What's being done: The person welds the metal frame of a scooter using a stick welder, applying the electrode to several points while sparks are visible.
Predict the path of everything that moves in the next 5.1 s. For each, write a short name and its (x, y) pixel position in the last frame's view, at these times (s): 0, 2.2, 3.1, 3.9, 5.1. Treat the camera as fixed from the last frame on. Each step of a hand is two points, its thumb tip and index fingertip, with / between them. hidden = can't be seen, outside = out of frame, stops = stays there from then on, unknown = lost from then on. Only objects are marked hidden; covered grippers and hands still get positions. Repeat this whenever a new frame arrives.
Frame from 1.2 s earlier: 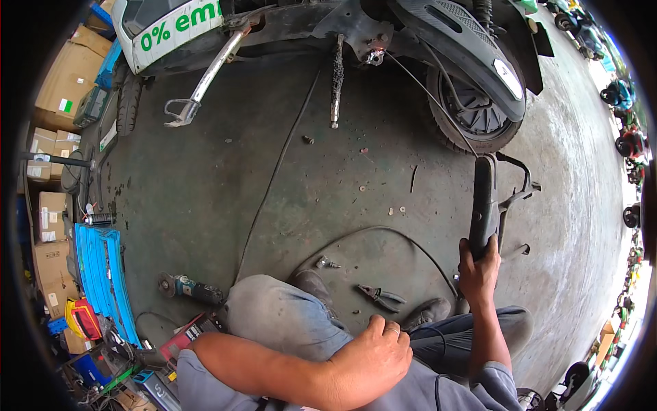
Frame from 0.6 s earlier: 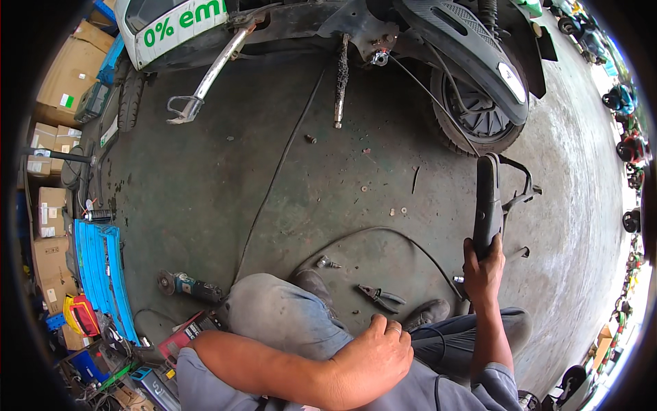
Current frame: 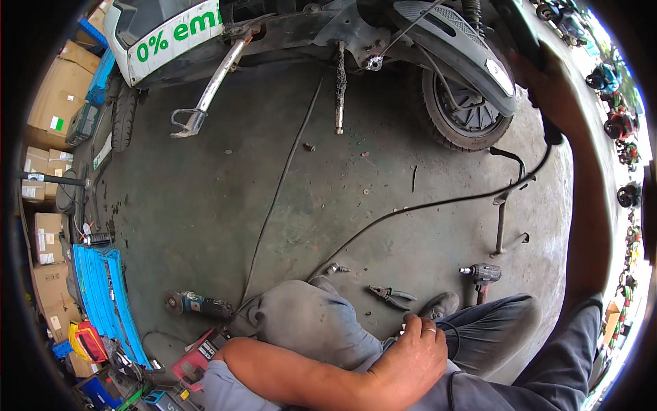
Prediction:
black welding electrode holder with rod: (530, 57) (521, 88) (529, 105) (525, 103) (524, 102)
left hand: (429, 365)/(428, 345) (357, 284)/(350, 257) stops
right hand: (511, 54)/(521, 55) (506, 93)/(505, 89) (513, 112)/(513, 104) (507, 111)/(508, 105) (509, 108)/(508, 102)

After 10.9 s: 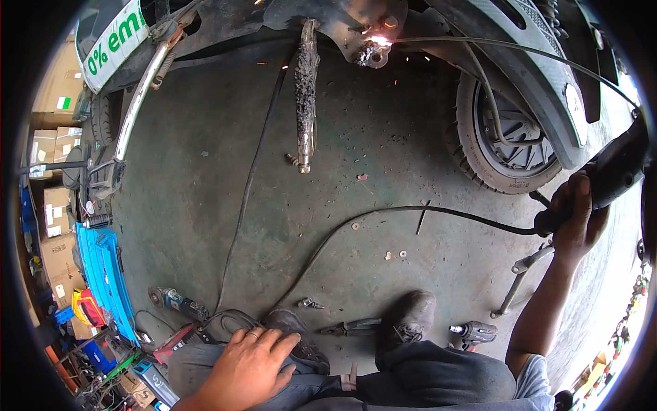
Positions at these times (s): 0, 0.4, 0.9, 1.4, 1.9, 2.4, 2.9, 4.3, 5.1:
black welding electrode holder with rod: (606, 178) (606, 179) (607, 184) (593, 210) (440, 285) (604, 234) (598, 215) (575, 207) (600, 223)
left hand: (296, 371)/(296, 338) (295, 371)/(296, 339) (296, 371)/(298, 339) (296, 372)/(297, 340) (293, 379)/(295, 348) (290, 382)/(291, 351) (285, 376)/(292, 344) (289, 377)/(293, 345) (291, 378)/(295, 346)
right hand: (583, 180)/(583, 166) (581, 183)/(582, 166) (581, 184)/(580, 172) (547, 212)/(550, 204) (456, 266)/(457, 259) (581, 260)/(574, 236) (572, 234)/(570, 214) (562, 225)/(555, 214) (564, 241)/(569, 218)

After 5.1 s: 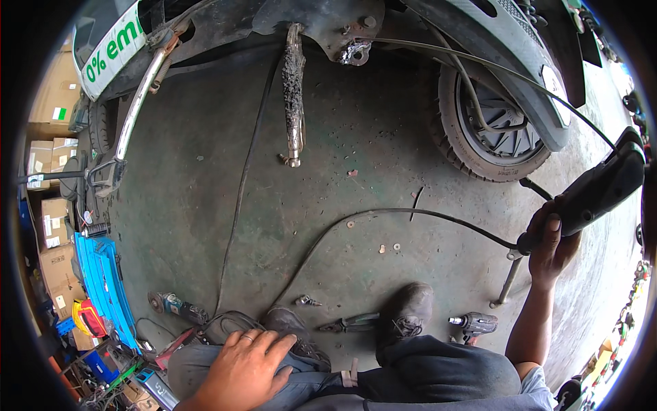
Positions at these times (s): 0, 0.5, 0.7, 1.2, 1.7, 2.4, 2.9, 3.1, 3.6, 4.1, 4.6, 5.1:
black welding electrode holder with rod: (589, 196) (588, 190) (587, 189) (605, 176) (446, 21) (545, 33) (535, 33) (534, 31) (533, 31) (534, 32) (533, 35) (574, 66)
right hand: (553, 217)/(557, 196) (551, 213)/(555, 193) (551, 213)/(556, 192) (564, 204)/(573, 180) outside outside outside outside outside outside (503, 1)/outside (556, 59)/(540, 39)

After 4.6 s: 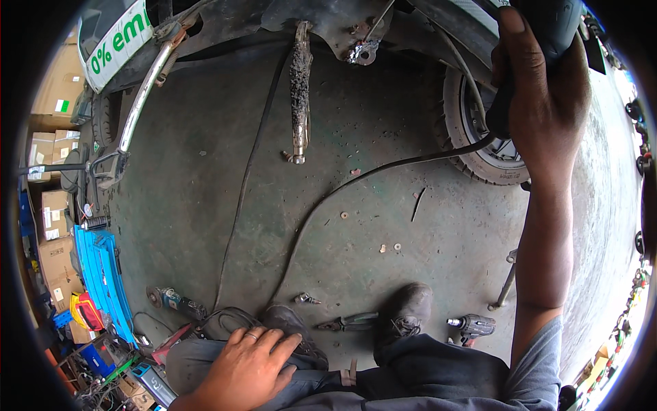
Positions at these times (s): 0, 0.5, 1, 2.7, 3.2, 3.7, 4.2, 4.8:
black welding electrode holder with rod: (540, 41) (579, 73) (551, 75) (570, 66) (556, 59) (556, 58) (554, 61) (555, 205)
right hand: (512, 8)/outside (561, 65)/(546, 45) (532, 81)/(514, 48) (558, 54)/(543, 41) (536, 47)/(531, 38) (533, 47)/(528, 40) (543, 47)/(537, 42) (501, 159)/(515, 147)

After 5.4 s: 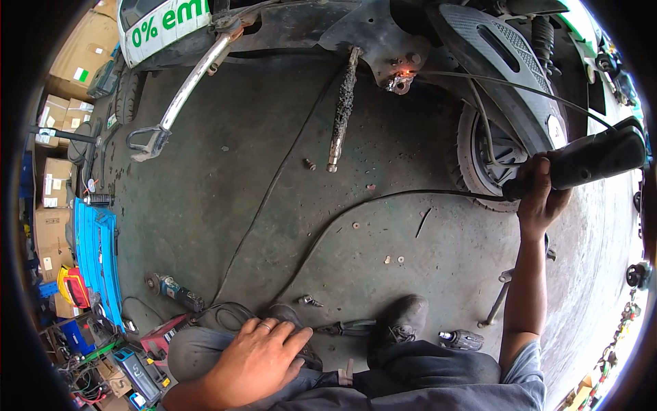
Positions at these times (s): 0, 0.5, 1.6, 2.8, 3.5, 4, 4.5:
black welding electrode holder with rod: (581, 162) (578, 156) (575, 144) (557, 206) (578, 153) (575, 145) (575, 145)
right hand: (542, 162)/(546, 155) (539, 158)/(543, 149) (546, 145)/(545, 145) (507, 179)/(516, 174) (555, 148)/(553, 150) (544, 147)/(544, 143) (544, 147)/(545, 142)

